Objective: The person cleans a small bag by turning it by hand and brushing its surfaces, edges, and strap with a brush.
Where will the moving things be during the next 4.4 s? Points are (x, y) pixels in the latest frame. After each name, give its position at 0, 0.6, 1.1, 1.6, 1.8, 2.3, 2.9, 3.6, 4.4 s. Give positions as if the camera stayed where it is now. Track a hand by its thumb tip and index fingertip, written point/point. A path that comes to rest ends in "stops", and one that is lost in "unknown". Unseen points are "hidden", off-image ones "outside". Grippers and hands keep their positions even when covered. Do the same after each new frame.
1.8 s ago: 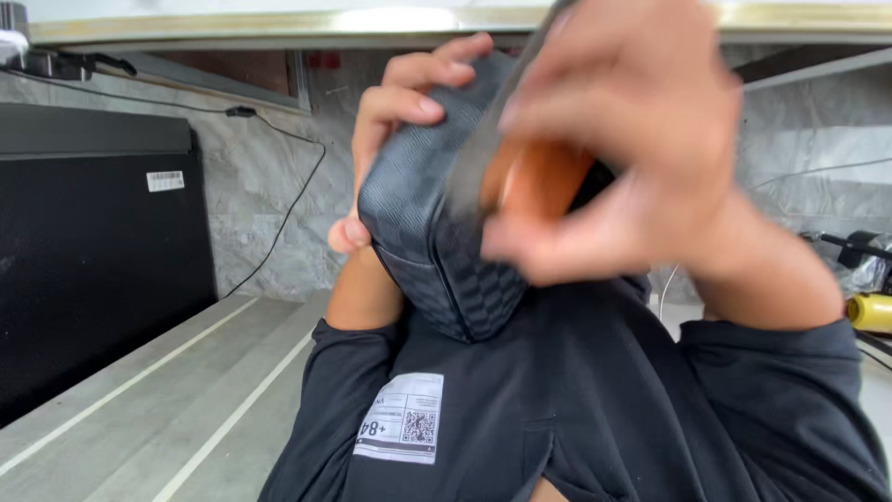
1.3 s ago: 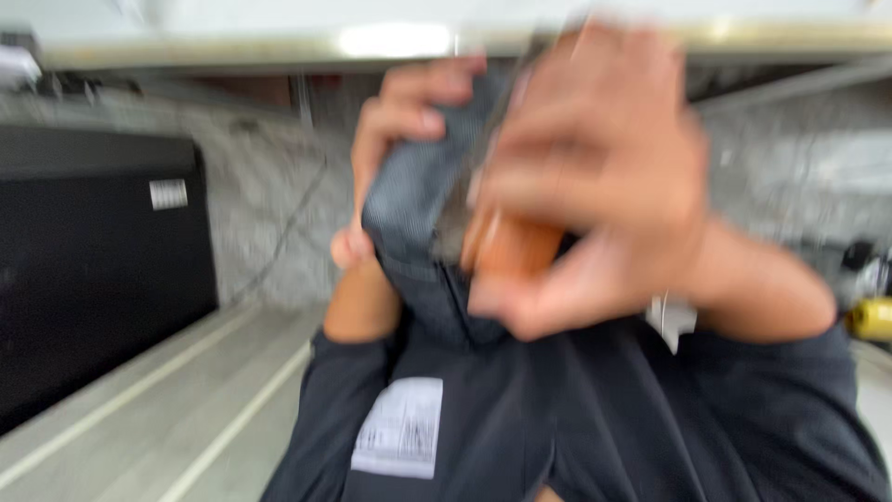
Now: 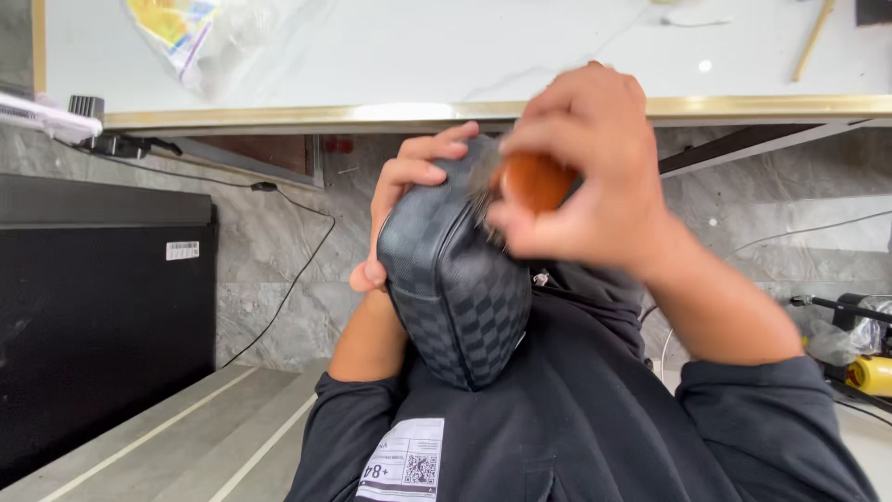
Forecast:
black checkered bag: (457, 268) (435, 246) (428, 246) (453, 248) (427, 232) (434, 251) (470, 250) (469, 258) (465, 259)
wooden bristle brush: (537, 167) (521, 226) (488, 240) (532, 153) (594, 250) (571, 286) (542, 182) (534, 219) (480, 229)
left hand: (375, 272)/(441, 177) (352, 241)/(431, 151) (365, 224)/(449, 146) (350, 227)/(423, 142) (308, 220)/(377, 133) (308, 216)/(377, 134) (362, 220)/(440, 143) (359, 229)/(443, 144) (351, 203)/(434, 133)
right hand: (485, 227)/(502, 159) (477, 313)/(480, 250) (469, 329)/(462, 294) (498, 274)/(508, 193) (633, 327)/(590, 231) (578, 299)/(537, 201) (507, 229)/(534, 143) (505, 250)/(579, 114) (511, 259)/(509, 210)

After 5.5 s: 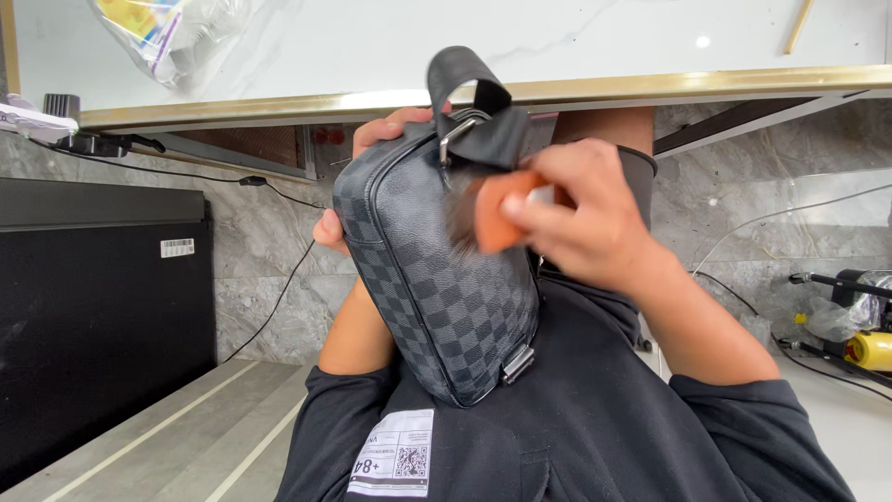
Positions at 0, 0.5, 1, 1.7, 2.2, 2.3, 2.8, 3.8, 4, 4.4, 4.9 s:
wooden bristle brush: (513, 206) (472, 256) (516, 197) (480, 280) (517, 210) (512, 207) (494, 249) (486, 209) (475, 270) (478, 262) (504, 191)
left hand: (321, 217)/(402, 132) (325, 220)/(399, 135) (342, 210)/(412, 134) (345, 214)/(409, 127) (332, 222)/(410, 143) (329, 223)/(411, 143) (337, 221)/(415, 140) (358, 230)/(422, 142) (354, 223)/(417, 143) (341, 223)/(411, 146) (324, 219)/(399, 141)
right hand: (516, 223)/(504, 204) (497, 265)/(483, 253) (513, 234)/(508, 187) (488, 295)/(488, 255) (508, 251)/(507, 199) (504, 254)/(506, 200) (516, 258)/(498, 245) (487, 249)/(492, 189) (492, 288)/(480, 258) (496, 264)/(479, 255) (499, 239)/(487, 199)

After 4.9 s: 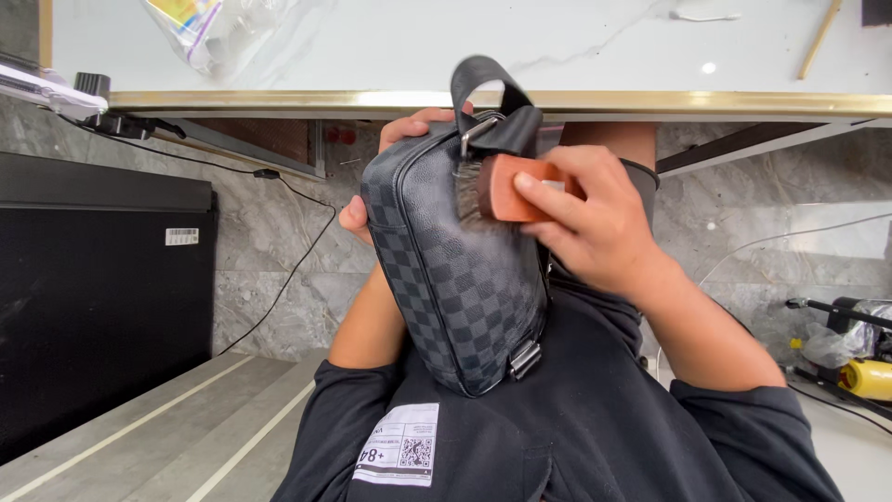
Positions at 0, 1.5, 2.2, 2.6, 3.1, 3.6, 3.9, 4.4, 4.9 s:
black checkered bag: (454, 258) (459, 243) (464, 217) (459, 209) (464, 218) (468, 234) (464, 229) (458, 228) (448, 220)
wooden bristle brush: (521, 190) (472, 252) (494, 301) (486, 319) (473, 293) (515, 232) (513, 233) (533, 241) (507, 280)
left hand: (349, 205)/(426, 136) (364, 190)/(439, 128) (353, 185)/(428, 106) (361, 204)/(422, 112) (365, 183)/(428, 106) (370, 184)/(436, 113) (367, 179)/(433, 113) (364, 176)/(428, 111) (360, 175)/(426, 119)
right hand: (513, 236)/(506, 195) (490, 269)/(490, 241) (518, 295)/(502, 283) (504, 311)/(487, 310) (495, 277)/(483, 266) (530, 264)/(513, 247) (526, 260)/(515, 240) (524, 279)/(517, 274) (524, 289)/(512, 290)

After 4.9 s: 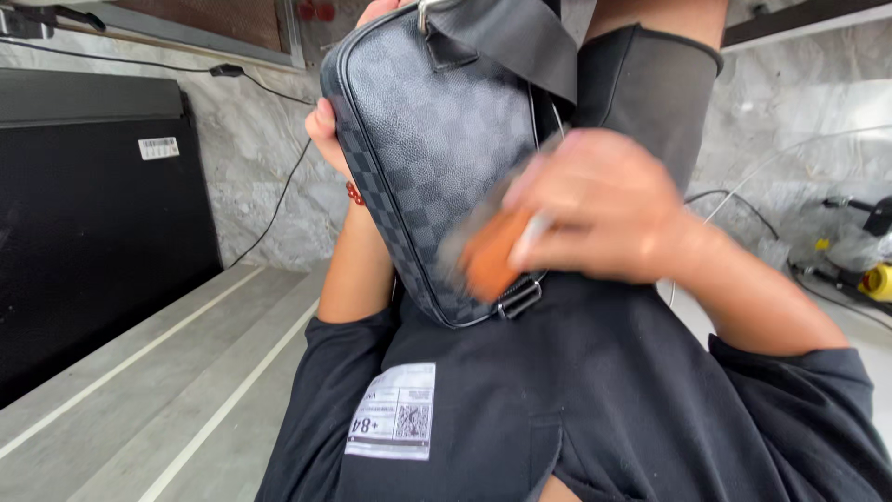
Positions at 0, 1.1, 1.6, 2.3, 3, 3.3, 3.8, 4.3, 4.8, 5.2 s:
black checkered bag: (435, 165) (470, 159) (483, 184) (484, 174) (490, 183) (486, 181) (493, 188) (464, 160) (443, 149) (442, 178)
wooden bristle brush: (505, 244) (516, 163) outside (548, 275) (541, 244) (552, 172) (572, 85) (540, 133) (533, 178) (546, 213)
left hand: (318, 112)/(399, 26) (393, 94)/(474, 6) (405, 122)/(478, 5) (412, 90)/(472, 4) (439, 108)/outside (431, 100)/outside (412, 107)/(498, 19) (370, 93)/(466, 16) (325, 94)/(408, 10) (308, 98)/outside
right hand: (526, 253)/(511, 258) (530, 238)/(513, 197) (674, 93)/(673, 64) (535, 400)/(498, 323) (533, 276)/(512, 207) (530, 226)/(507, 139) (555, 202)/(530, 144) (524, 303)/(483, 271) (517, 295)/(493, 271) (510, 299)/(499, 238)

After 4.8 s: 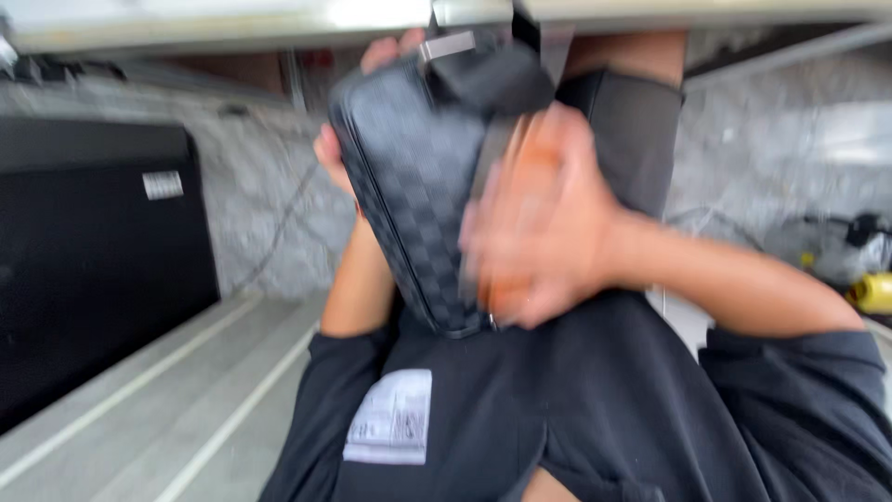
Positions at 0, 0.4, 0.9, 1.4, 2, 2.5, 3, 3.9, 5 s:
black checkered bag: (432, 188) (431, 215) (431, 208) (420, 194) (443, 201) (391, 256) (401, 252) (464, 89) (492, 215)
wooden bristle brush: (516, 212) (528, 243) (584, 158) (644, 192) (662, 260) (532, 276) (562, 275) (475, 249) (639, 115)
left hand: (325, 144)/(397, 72) (310, 148)/(383, 62) (308, 163)/(377, 62) (288, 207)/(345, 70) (351, 276)/(395, 200) (442, 213)/(458, 169) (445, 177)/(457, 121) (425, 108)/(369, 19) (473, 182)/(479, 127)
right hand: (507, 322)/(481, 299) (499, 325)/(485, 267) (546, 191)/(582, 124) (745, 178)/(619, 165) (720, 285)/(605, 267) (542, 315)/(501, 270) (577, 354)/(530, 289) (442, 329)/(468, 212) (709, 113)/(649, 64)

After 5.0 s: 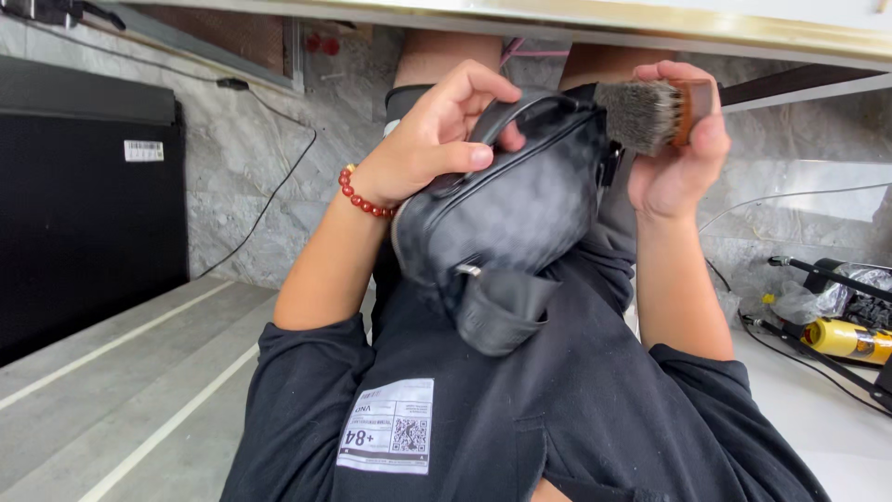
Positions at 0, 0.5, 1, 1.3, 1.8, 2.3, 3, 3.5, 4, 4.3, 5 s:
black checkered bag: (502, 195) (500, 185) (521, 170) (518, 169) (524, 167) (517, 161) (539, 170) (515, 181) (498, 184) (484, 201) (452, 217)
wooden bristle brush: (655, 114) (531, 185) (580, 139) (567, 148) (577, 135) (565, 140) (621, 114) (600, 148) (656, 117) (667, 176) (555, 150)
left hand: (488, 158)/(499, 104) (479, 145)/(524, 91) (487, 143)/(521, 78) (475, 143)/(516, 75) (478, 153)/(524, 73) (472, 155)/(511, 80) (500, 159)/(523, 60) (500, 79)/(519, 68) (510, 97)/(563, 99) (469, 155)/(541, 55) (487, 154)/(530, 110)
right hand: (726, 120)/(671, 66) (504, 275)/(519, 195) (518, 183)/(548, 123) (510, 188)/(531, 135) (526, 163)/(556, 101) (512, 197)/(540, 128) (580, 140)/(622, 88) (576, 186)/(620, 95) (650, 142)/(668, 79) (688, 231)/(678, 107) (568, 184)/(558, 131)

